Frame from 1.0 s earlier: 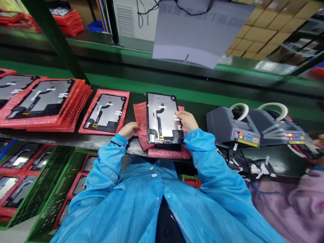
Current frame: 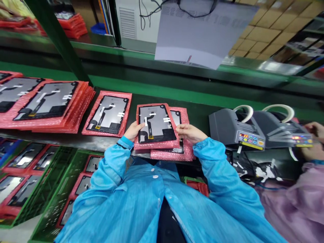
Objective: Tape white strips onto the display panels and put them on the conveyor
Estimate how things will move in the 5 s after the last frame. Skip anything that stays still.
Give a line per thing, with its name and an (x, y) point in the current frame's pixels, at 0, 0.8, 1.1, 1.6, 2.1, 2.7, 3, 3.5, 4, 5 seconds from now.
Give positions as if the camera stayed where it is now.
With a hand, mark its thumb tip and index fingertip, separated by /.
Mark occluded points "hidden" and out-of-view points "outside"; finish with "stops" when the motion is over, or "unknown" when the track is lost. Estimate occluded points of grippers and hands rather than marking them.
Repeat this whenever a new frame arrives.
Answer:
display panel with flex cable: (156, 124) (111, 114) (111, 113) (107, 111) stops
red bubble wrap sleeve: (157, 144) (113, 136) (111, 136) (125, 115) stops
white tape strip: hidden hidden hidden (239, 148) (257, 154) (270, 153) (218, 128) (199, 121) (190, 122) (186, 124)
white tape strip: hidden hidden hidden hidden hidden (243, 147) (201, 137) (187, 129) (181, 131) (180, 131)
left hand: (147, 123)/(147, 121) (92, 116)/(94, 114) (93, 116)/(93, 114) (166, 123)/(167, 124) (172, 126)/(172, 126) (186, 130)/(186, 130) (200, 134)/(195, 135) (185, 128)/(181, 130) (178, 130)/(175, 132) (176, 123)/(175, 123)
right hand: (172, 128)/(173, 129) (120, 108)/(124, 103) (132, 109)/(134, 106) (249, 154)/(240, 158) (255, 153)/(251, 156) (243, 148)/(260, 155) (204, 137)/(217, 132) (190, 129)/(199, 125) (182, 131)/(189, 124) (183, 128)/(188, 126)

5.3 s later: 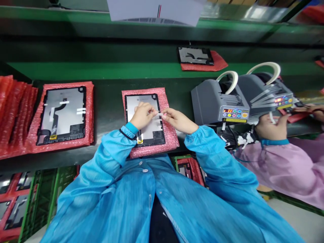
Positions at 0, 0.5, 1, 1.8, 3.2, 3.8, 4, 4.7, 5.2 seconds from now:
display panel on red bubble wrap: (145, 120) (145, 120) (145, 120) (145, 120) (73, 117) (66, 116) (48, 120) (58, 116) (58, 116)
display panel on red bubble wrap: (195, 56) (195, 56) (195, 56) (195, 56) (195, 56) (195, 56) (195, 56) (136, 48) (143, 97)
white tape strip: (160, 114) (160, 115) (159, 117) (77, 110) stops
left hand: (157, 112)/(154, 115) (156, 114)/(153, 117) (156, 116)/(153, 118) (131, 113)/(130, 112) (38, 117)/(38, 113) (44, 115)/(36, 111) (84, 128)/(80, 127) (129, 109)/(127, 109) (136, 91)/(131, 90)
right hand: (160, 117)/(162, 116) (161, 115)/(163, 116) (160, 117)/(164, 118) (169, 117)/(166, 114) (80, 98)/(84, 82) (84, 108)/(88, 102) (83, 116)/(88, 105) (154, 58)/(156, 56) (169, 112)/(168, 106)

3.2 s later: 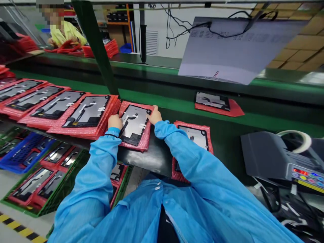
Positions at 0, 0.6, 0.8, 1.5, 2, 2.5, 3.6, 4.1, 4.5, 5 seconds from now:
display panel on red bubble wrap: (134, 125) (132, 124) (126, 123) (131, 122) stops
display panel on red bubble wrap: (213, 101) (213, 101) (213, 101) (197, 93) (215, 130) (207, 149) (193, 149) stops
white tape strip: hidden hidden hidden hidden hidden hidden (215, 145) (193, 139) (192, 139) hidden
left hand: (120, 119)/(119, 117) (126, 120)/(122, 115) (145, 136)/(140, 134) (184, 133)/(181, 132) (194, 122)/(189, 120) (180, 121)/(178, 126) (191, 147)/(195, 145) (190, 151)/(193, 145) (190, 151)/(193, 145) (189, 146)/(193, 139)
right hand: (146, 114)/(152, 105) (146, 122)/(150, 118) (145, 127)/(151, 121) (205, 100)/(208, 99) (228, 147)/(224, 142) (226, 168)/(224, 160) (221, 148)/(221, 152) (196, 137)/(194, 140) (192, 137)/(196, 140) (297, 188)/(278, 191)

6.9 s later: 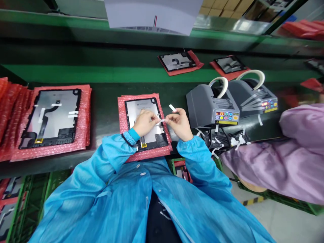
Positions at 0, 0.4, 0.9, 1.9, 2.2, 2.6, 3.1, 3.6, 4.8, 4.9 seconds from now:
display panel on red bubble wrap: (146, 124) (146, 124) (146, 124) (146, 124) (146, 124) (146, 124) (145, 125) (140, 127) (56, 117) (56, 117)
white tape strip: (172, 108) (168, 110) (166, 111) (158, 118) (159, 119) (78, 110) stops
left hand: (159, 120)/(156, 123) (158, 121)/(155, 125) (157, 122)/(155, 125) (156, 116)/(153, 121) (156, 118)/(153, 122) (147, 116)/(143, 112) (122, 122)/(122, 125) (118, 121)/(118, 124) (112, 121)/(113, 117) (116, 113)/(114, 110)
right hand: (163, 120)/(174, 113) (162, 121)/(169, 113) (161, 123)/(168, 114) (161, 117)/(163, 119) (160, 119)/(162, 120) (159, 117)/(166, 122) (156, 115)/(160, 116) (150, 119)/(151, 114) unknown

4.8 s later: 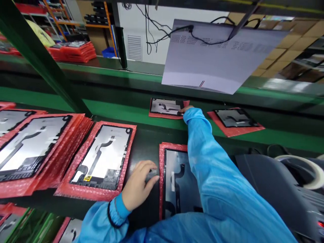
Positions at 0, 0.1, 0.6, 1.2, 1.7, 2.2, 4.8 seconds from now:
display panel on red bubble wrap: hidden hidden (196, 183) (191, 186) stops
display panel on red bubble wrap: (235, 118) (235, 118) (235, 118) (235, 118) (235, 118) (235, 118) (185, 109)
left hand: (156, 176)/(158, 171) (161, 166)/(158, 161) (174, 156)/(168, 153) (170, 162)/(168, 149) (182, 179)/(186, 174) (180, 185)/(186, 169) (170, 152)/(168, 149)

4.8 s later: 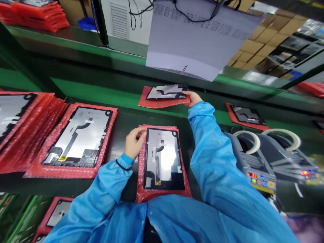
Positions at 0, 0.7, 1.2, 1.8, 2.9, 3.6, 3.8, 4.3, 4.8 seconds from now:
display panel on red bubble wrap: (166, 92) (180, 173) (165, 163) stops
white tape strip: hidden hidden hidden (198, 166) (163, 149) hidden hidden hidden hidden
white tape strip: hidden hidden hidden hidden hidden (266, 202) (274, 200) (268, 195) (208, 157)
white tape strip: hidden hidden hidden hidden hidden hidden (251, 189) (235, 187) (188, 165)
left hand: (148, 132)/(147, 130) (163, 143)/(160, 140) (148, 143)/(143, 131) (160, 165)/(164, 156) (160, 166)/(165, 154) (164, 161)/(168, 149) (181, 175)/(187, 166) (191, 172)/(188, 161) (190, 167)/(181, 167)
right hand: (182, 93)/(182, 94) (200, 192)/(194, 181) (220, 197)/(214, 197) (204, 168)/(203, 172) (172, 149)/(181, 155) (271, 205)/(261, 203) (270, 202)/(267, 203) (243, 192)/(262, 197) (196, 170)/(207, 162)

